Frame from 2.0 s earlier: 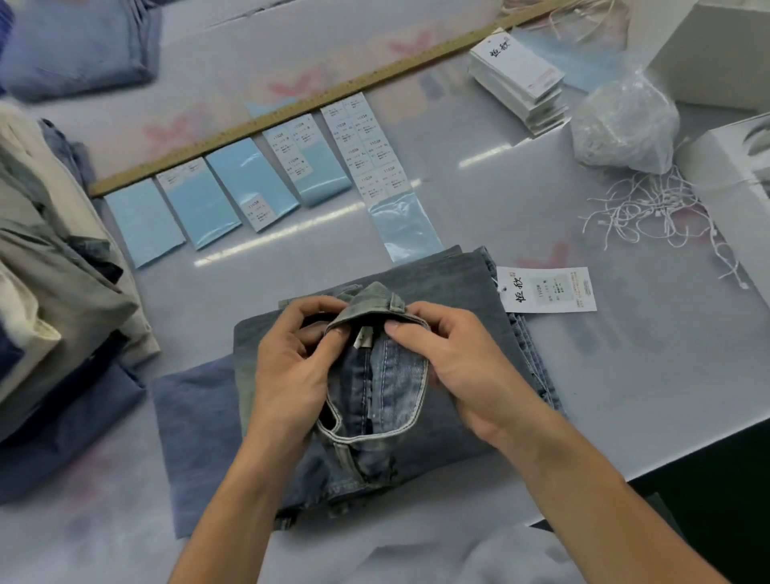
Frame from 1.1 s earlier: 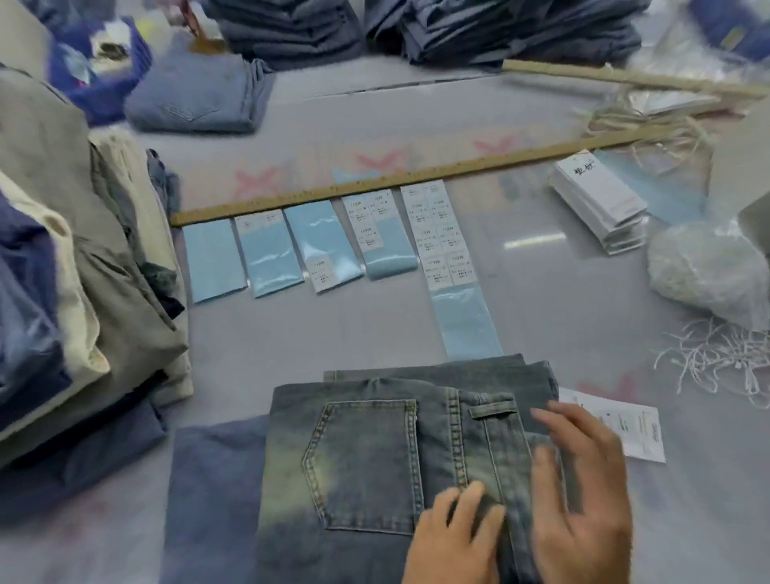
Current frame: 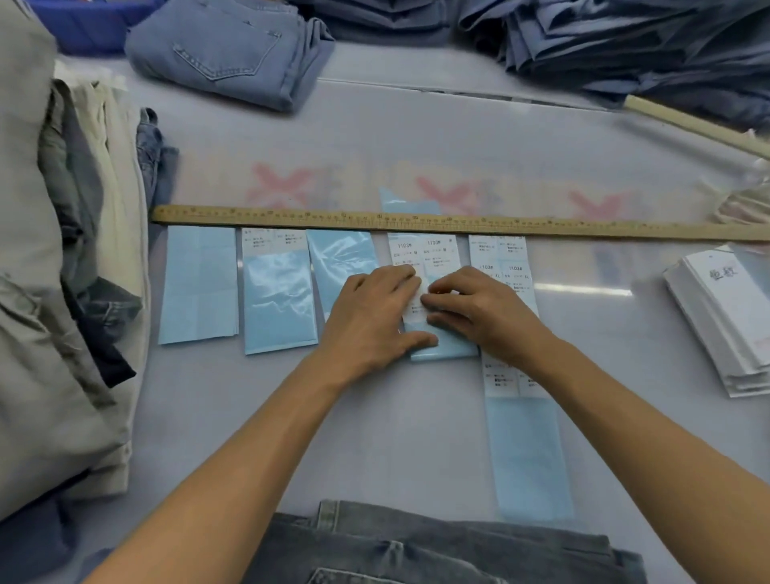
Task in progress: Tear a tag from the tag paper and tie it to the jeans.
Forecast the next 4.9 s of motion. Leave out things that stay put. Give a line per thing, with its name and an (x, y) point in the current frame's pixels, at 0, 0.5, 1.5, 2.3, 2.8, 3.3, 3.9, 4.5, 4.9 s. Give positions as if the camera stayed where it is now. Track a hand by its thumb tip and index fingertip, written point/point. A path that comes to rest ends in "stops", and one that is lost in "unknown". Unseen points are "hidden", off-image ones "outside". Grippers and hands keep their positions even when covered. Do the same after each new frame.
small white size sticker: (416, 307) (413, 318) (532, 308) outside outside outside outside outside outside
white hang tag with black calligraphy: (734, 301) (734, 301) (734, 301) (734, 301) (731, 295) outside outside outside outside
left hand: (436, 333)/(417, 271) (434, 340)/(413, 297) (493, 293)/(478, 315) outside outside outside outside outside outside
right hand: (435, 316)/(432, 301) (428, 324)/(429, 312) (548, 329)/(552, 317) outside outside outside outside outside outside

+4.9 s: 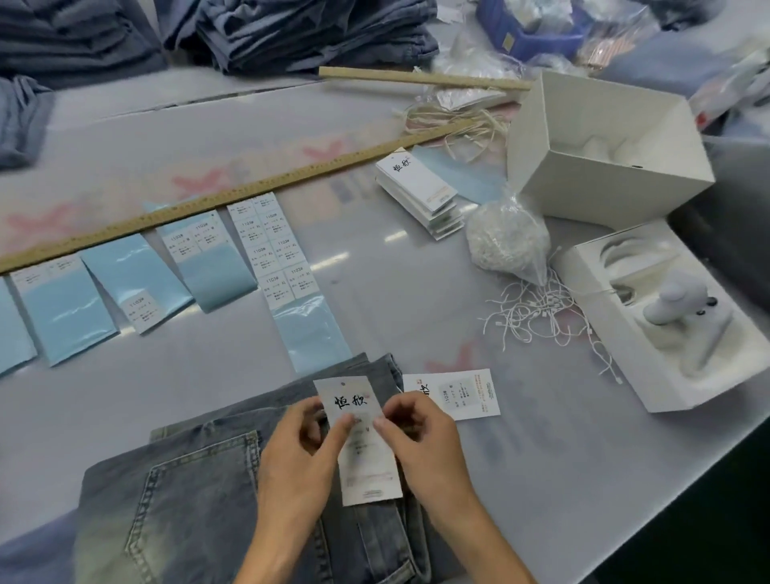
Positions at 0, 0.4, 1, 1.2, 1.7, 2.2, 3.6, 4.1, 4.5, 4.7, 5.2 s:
small white size sticker: (360, 443) (352, 444) (346, 446) (353, 450) (354, 461) (355, 462) (370, 456) (404, 413) (428, 380) (442, 415) (432, 420)
white hang tag with black calligraphy: (359, 440) (352, 445) (347, 448) (354, 455) (357, 462) (359, 464) (367, 449) (402, 398) (428, 384) (439, 421) (430, 427)
white tag string: hidden hidden (487, 315) (484, 314) (457, 288) (476, 273) (346, 421) (368, 373) (355, 420) (336, 428) (327, 430)
left hand: (349, 414)/(333, 404) (336, 405)/(332, 385) (328, 404)/(336, 381) (334, 396)/(339, 380) (333, 403)/(336, 384) (332, 407)/(336, 393) (347, 420)/(353, 423) (339, 397)/(337, 398) (337, 426)/(332, 408) (327, 413)/(327, 418) (315, 426)/(326, 420)
right hand: (373, 422)/(381, 418) (501, 323)/(487, 314) (488, 315)/(488, 313) (469, 317)/(466, 313) (457, 288)/(452, 281) (471, 272)/(473, 273) (356, 425)/(355, 430) (353, 420)/(380, 355) (355, 420)/(354, 427) (335, 428)/(342, 448) (327, 439)/(325, 446)

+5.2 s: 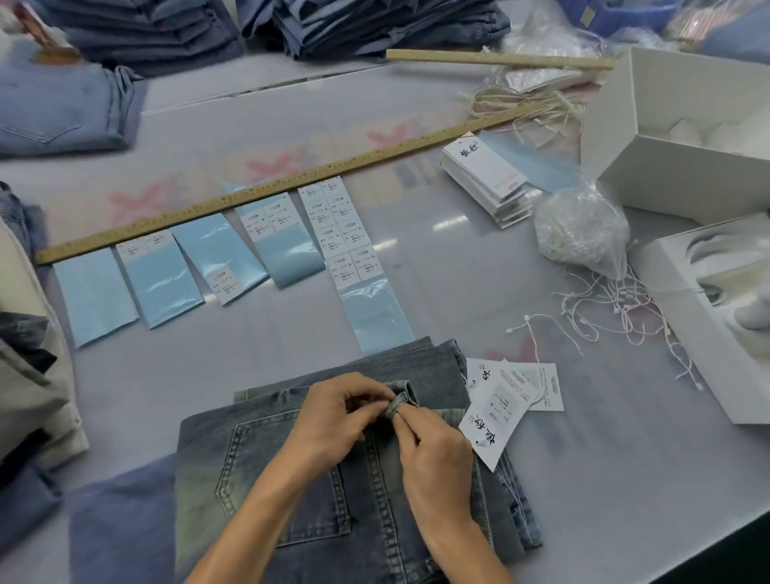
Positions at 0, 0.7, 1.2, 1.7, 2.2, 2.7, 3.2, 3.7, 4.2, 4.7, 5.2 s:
small white size sticker: (499, 407) (467, 393) (457, 390) hidden hidden hidden hidden hidden hidden hidden (399, 441)
white hang tag with black calligraphy: (496, 414) (461, 396) (450, 394) (454, 388) (451, 381) (454, 383) (453, 384) (451, 386) (447, 386) (432, 412) (396, 429)
white tag string: (395, 407) (366, 367) (412, 383) (423, 391) (430, 390) (427, 393) (423, 395) (424, 392) (399, 396) (375, 400) (375, 400)
left hand: (383, 402)/(394, 397) (308, 347)/(317, 349) (411, 370)/(413, 366) (411, 367)/(419, 362) (426, 385)/(419, 364) (426, 388)/(417, 369) (418, 390)/(408, 372) (424, 392)/(412, 376) (408, 407)/(392, 388) (331, 528)/(333, 526) (355, 502)/(360, 483)
right hand: (394, 416)/(393, 422) (436, 413)/(432, 382) (419, 393)/(416, 390) (437, 395)/(435, 380) (437, 393)/(438, 379) (431, 396)/(433, 381) (428, 398)/(433, 383) (426, 397)/(430, 385) (418, 410)/(415, 396) (410, 475)/(417, 399) (353, 559)/(337, 520)

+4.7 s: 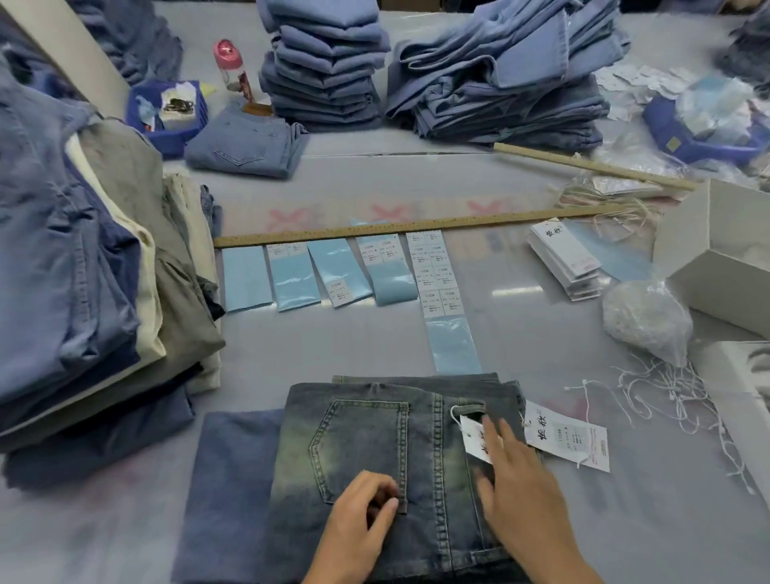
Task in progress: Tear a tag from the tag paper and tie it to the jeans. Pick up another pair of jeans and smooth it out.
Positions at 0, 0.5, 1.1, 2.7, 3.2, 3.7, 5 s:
white hang tag with black calligraphy: (484, 443) (448, 450) (448, 450) (448, 450) (448, 450) hidden hidden
blue jeans with camouflage pocket flap: (54, 247) (54, 247) (54, 247) hidden hidden hidden (368, 460)
left hand: (396, 502)/(399, 499) (419, 486)/(428, 470) (182, 405)/(162, 386) unknown
right hand: (469, 478)/(486, 416) (419, 523)/(410, 489) (304, 483)/(309, 473) unknown

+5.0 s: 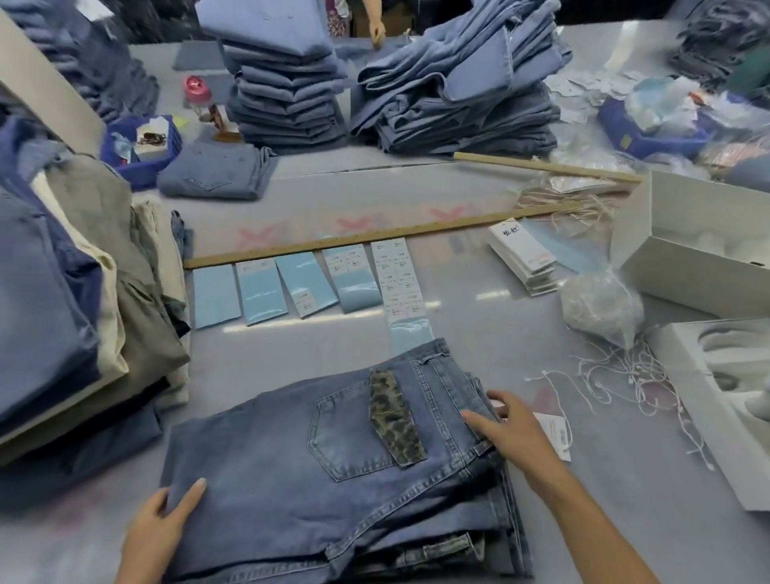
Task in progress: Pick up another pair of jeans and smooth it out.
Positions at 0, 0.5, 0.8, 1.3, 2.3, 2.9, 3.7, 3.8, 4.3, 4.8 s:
blue jeans with camouflage pocket flap: (337, 464) (331, 476) (336, 488) (334, 469) (335, 479) (336, 482) (330, 490) stops
left hand: (216, 483)/(187, 505) (191, 485)/(167, 475) (378, 447)/(372, 426) (448, 413)/(447, 403) (389, 458)/(409, 450) (459, 453)/(448, 468) (436, 455)/(427, 450) (451, 470)/(424, 457) (399, 443)/(388, 455) (412, 449)/(406, 450)
right hand: (460, 412)/(483, 395) (475, 454)/(489, 420) (484, 465)/(487, 433) (494, 492)/(496, 464) (475, 520)/(474, 482) (470, 529)/(453, 494) (446, 447)/(435, 453) (441, 450)/(434, 464) (425, 431)/(422, 450) (416, 442)/(409, 454)

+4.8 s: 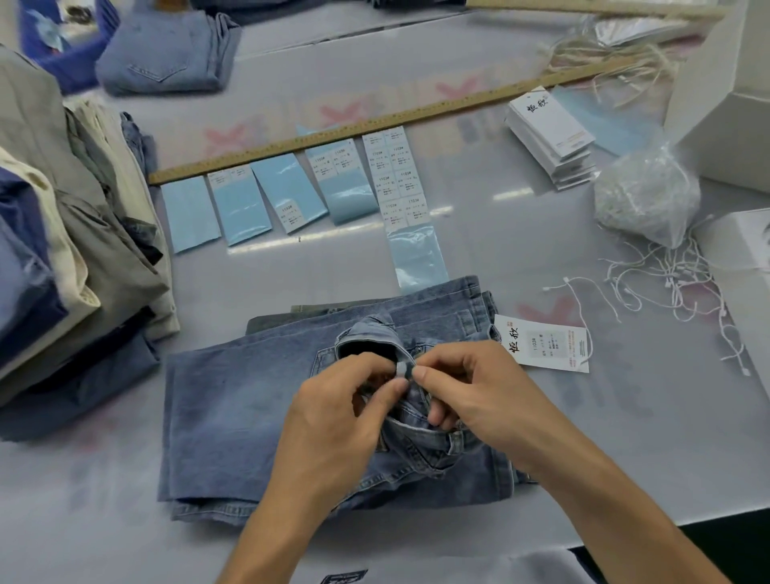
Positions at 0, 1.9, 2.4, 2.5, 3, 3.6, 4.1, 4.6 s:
blue jeans with camouflage pocket flap: (331, 407) (190, 355) (190, 355) (190, 355) hidden hidden hidden hidden

